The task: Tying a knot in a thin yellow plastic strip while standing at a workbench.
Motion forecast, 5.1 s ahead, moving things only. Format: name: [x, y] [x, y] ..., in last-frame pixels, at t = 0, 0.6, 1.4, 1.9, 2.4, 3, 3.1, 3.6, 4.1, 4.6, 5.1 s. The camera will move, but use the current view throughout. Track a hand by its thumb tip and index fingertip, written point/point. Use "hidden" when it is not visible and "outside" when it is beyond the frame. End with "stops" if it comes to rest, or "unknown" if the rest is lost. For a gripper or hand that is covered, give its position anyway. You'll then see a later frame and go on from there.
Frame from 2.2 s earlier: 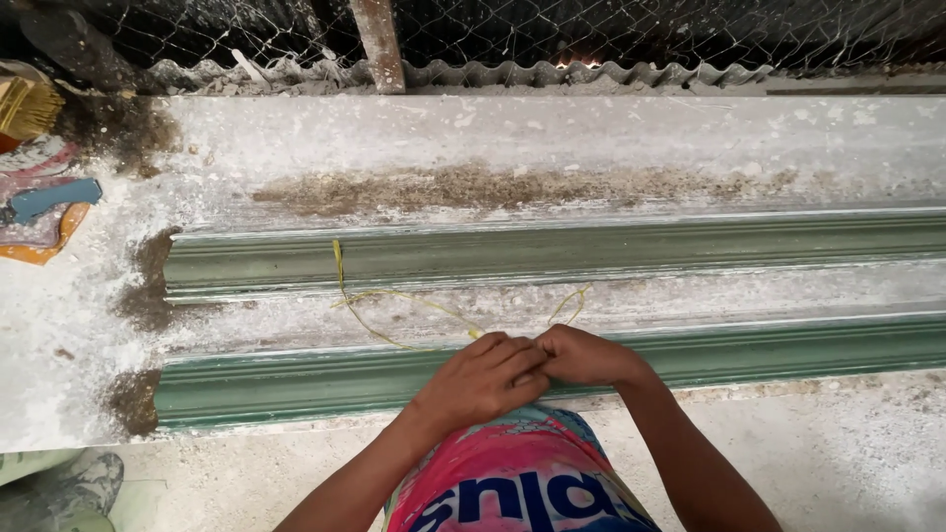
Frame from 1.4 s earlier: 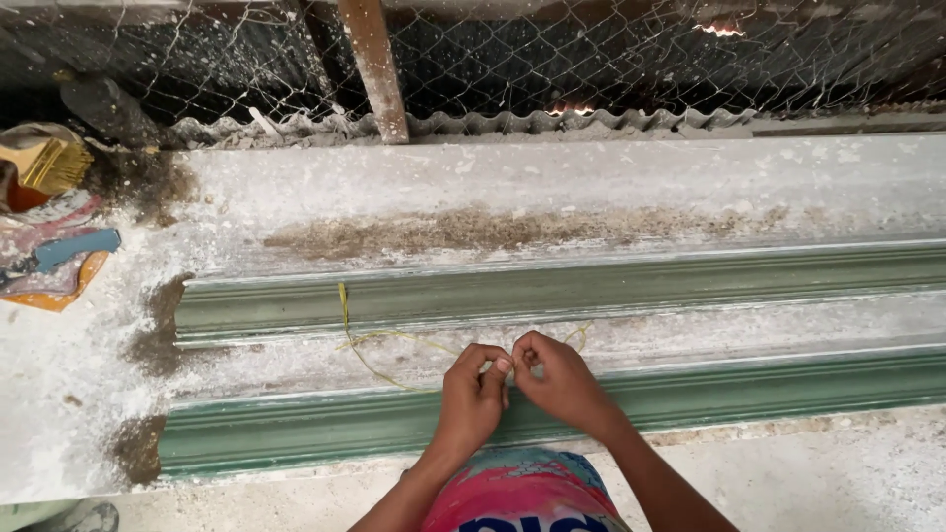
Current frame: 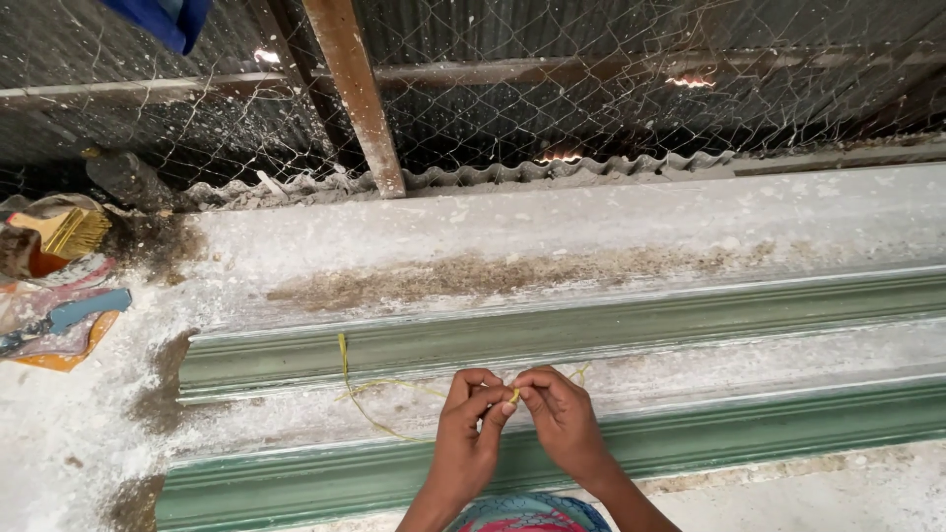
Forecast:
thin yellow plastic strip: [514, 395] [505, 389] [510, 390] [523, 383] [520, 381] [511, 395] [508, 394] [522, 396] [501, 380] [527, 398] [493, 389]
left hand: [509, 406]/[518, 402] [507, 399]/[512, 400] [513, 399]/[517, 395] [510, 399]/[516, 393] [502, 394]/[509, 400] [499, 411]/[507, 418] [499, 409]/[515, 403] [524, 417]/[540, 407] [474, 382]/[487, 380] [535, 428]/[534, 433] [478, 375]/[479, 368]
right hand: [521, 394]/[516, 388] [512, 408]/[510, 394] [523, 389]/[522, 385] [550, 373]/[546, 365] [527, 395]/[522, 400] [540, 386]/[534, 377] [537, 381]/[525, 372] [545, 375]/[537, 373] [544, 384]/[551, 383] [553, 374]/[554, 375] [519, 410]/[525, 407]

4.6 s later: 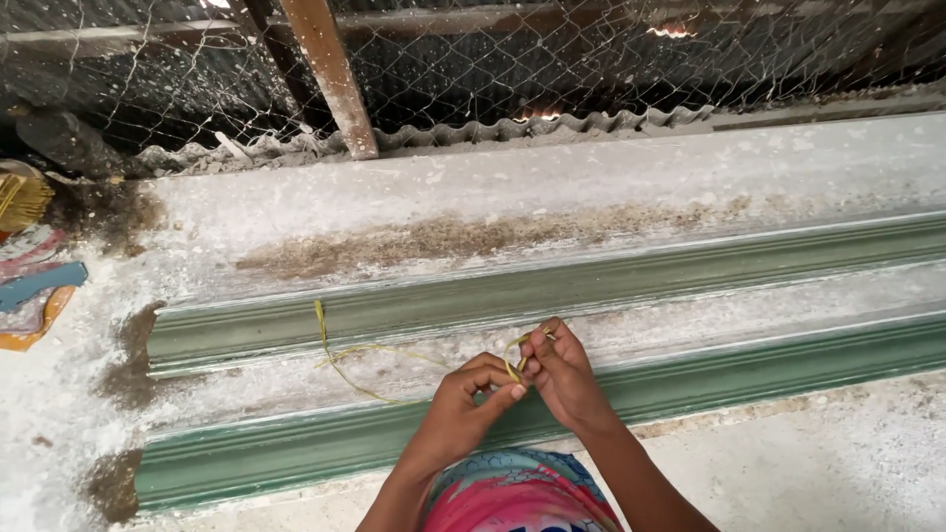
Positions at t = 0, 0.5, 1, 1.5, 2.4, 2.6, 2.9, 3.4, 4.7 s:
thin yellow plastic strip: [513, 364] [478, 357] [515, 370] [478, 364] [479, 361] [488, 352] [517, 363] [491, 348] [541, 354]
left hand: [521, 393]/[520, 398] [462, 344]/[464, 336] [520, 407]/[520, 412] [463, 348]/[468, 344] [464, 346]/[468, 340] [459, 359]/[471, 373] [514, 381]/[526, 385] [463, 346]/[477, 350] [464, 386]/[464, 378]
right hand: [538, 339]/[539, 340] [504, 376]/[511, 373] [539, 346]/[539, 344] [513, 369]/[517, 366] [512, 372]/[518, 374] [538, 345]/[537, 341] [536, 345]/[537, 343] [530, 349]/[534, 349] [568, 349]/[565, 350]

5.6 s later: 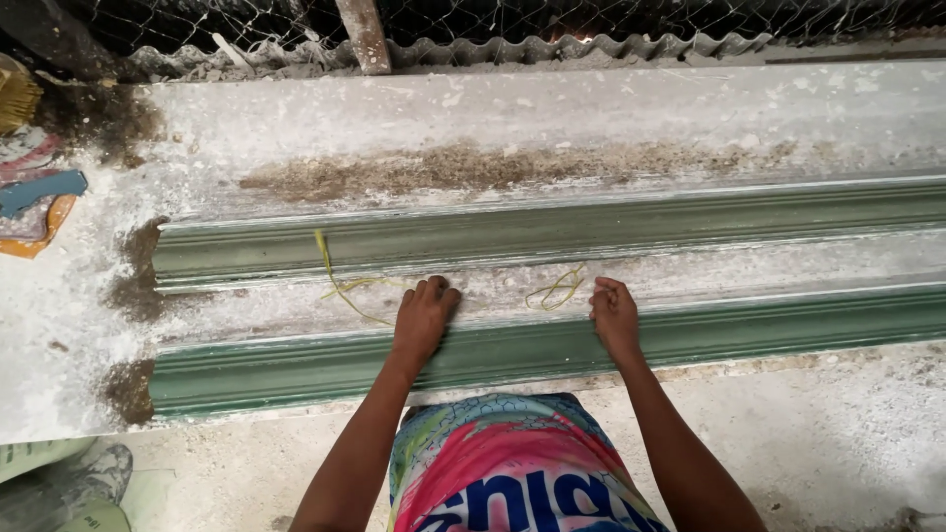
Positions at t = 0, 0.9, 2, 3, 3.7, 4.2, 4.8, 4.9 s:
thin yellow plastic strip: [390, 281] [631, 258] [672, 233] [661, 276] [689, 244] [669, 232] [663, 257] [662, 261]
left hand: [456, 301]/[456, 298] [571, 294]/[577, 302] [611, 264]/[610, 279] [574, 288]/[592, 277] [602, 271]/[603, 277] [605, 297]/[606, 286] [629, 314]/[636, 313] [627, 313]/[636, 318]
right hand: [598, 289]/[596, 282] [617, 252]/[600, 255] [620, 251]/[590, 253] [612, 296]/[596, 298] [606, 268]/[582, 262] [606, 265]/[585, 261] [610, 322]/[594, 323] [608, 329]/[587, 327]

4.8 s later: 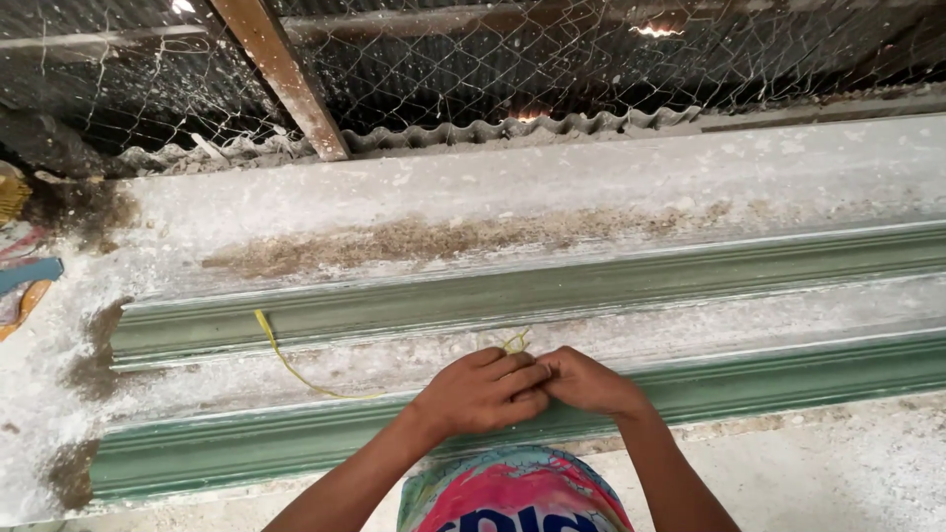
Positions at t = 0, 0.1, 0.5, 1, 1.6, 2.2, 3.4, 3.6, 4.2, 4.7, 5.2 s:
thin yellow plastic strip: [534, 338] [532, 342] [524, 359] [516, 364] [524, 345] [519, 343] [520, 340] [516, 347] [531, 337] [521, 347] [523, 335]
left hand: [532, 391]/[535, 390] [530, 389]/[536, 395] [519, 371]/[529, 365] [513, 339]/[519, 347] [517, 338]/[525, 339] [513, 346]/[522, 342] [516, 344]/[515, 349] [515, 353]/[512, 357] [517, 356]/[523, 348] [506, 346]/[511, 358] [506, 360]/[518, 361]
right hand: [542, 393]/[527, 395] [540, 400]/[519, 399] [530, 372]/[524, 374] [524, 355]/[516, 341] [528, 348]/[538, 347] [528, 340]/[525, 333] [527, 346]/[527, 344] [528, 345]/[528, 342] [546, 334]/[549, 311] [535, 339]/[530, 344] [552, 335]/[539, 327]

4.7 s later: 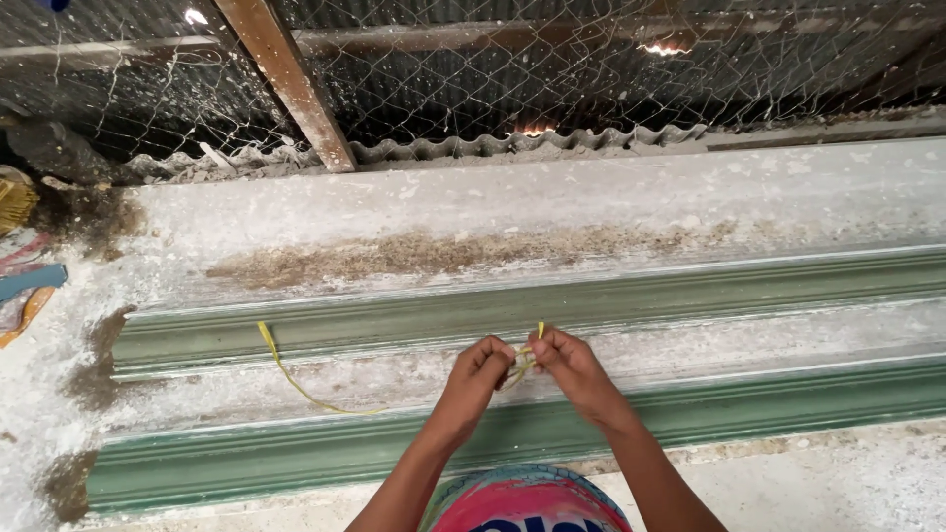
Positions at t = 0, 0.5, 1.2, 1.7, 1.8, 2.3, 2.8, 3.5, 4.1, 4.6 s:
thin yellow plastic strip: [525, 359] [527, 348] [545, 354] [520, 351] [532, 363] [500, 362] [529, 364] [485, 382] [505, 372] [503, 371]
left hand: [510, 358]/[515, 370] [510, 373]/[522, 373] [544, 383]/[559, 373] [486, 356]/[495, 363] [525, 384]/[535, 391] [493, 338]/[482, 342] [530, 395]/[534, 405] [469, 374]/[463, 363] [476, 381]/[477, 387] [377, 387]/[384, 368]
right hand: [539, 352]/[534, 357] [556, 348]/[543, 340] [559, 333]/[552, 331] [561, 343]/[568, 340] [559, 342]/[563, 341] [523, 382]/[536, 380] [552, 348]/[554, 351] [517, 380]/[521, 378] [537, 361]/[535, 358] [561, 358]/[559, 347]

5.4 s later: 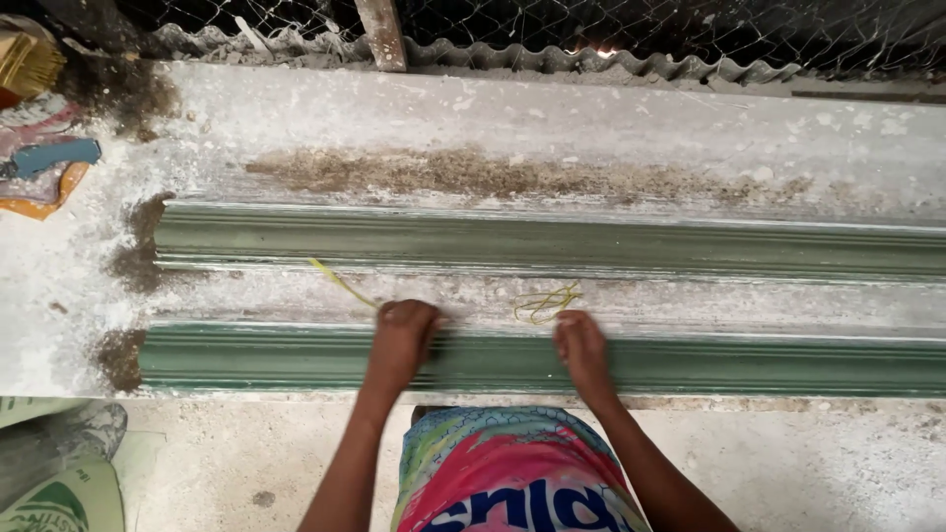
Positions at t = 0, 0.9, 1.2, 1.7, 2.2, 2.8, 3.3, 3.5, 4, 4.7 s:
thin yellow plastic strip: [358, 294] [445, 342] [438, 258] [443, 262] [433, 312] [471, 271] [464, 263] [447, 282] [469, 335] [453, 322]
left hand: [442, 324]/[441, 318] [449, 294]/[461, 293] [456, 275]/[467, 277] [460, 283]/[446, 261] [435, 300]/[434, 303] [456, 299]/[461, 299] [476, 320]/[472, 315] [485, 340]/[492, 333] [480, 349]/[487, 342] [460, 298]/[471, 304]
right hand: [565, 319]/[555, 316] [504, 270]/[484, 272] [480, 268]/[460, 260] [479, 272]/[461, 276] [479, 321]/[470, 323] [460, 288]/[444, 277] [480, 292]/[469, 291] [498, 333]/[484, 339] [492, 349]/[499, 361] [477, 305]/[469, 296]

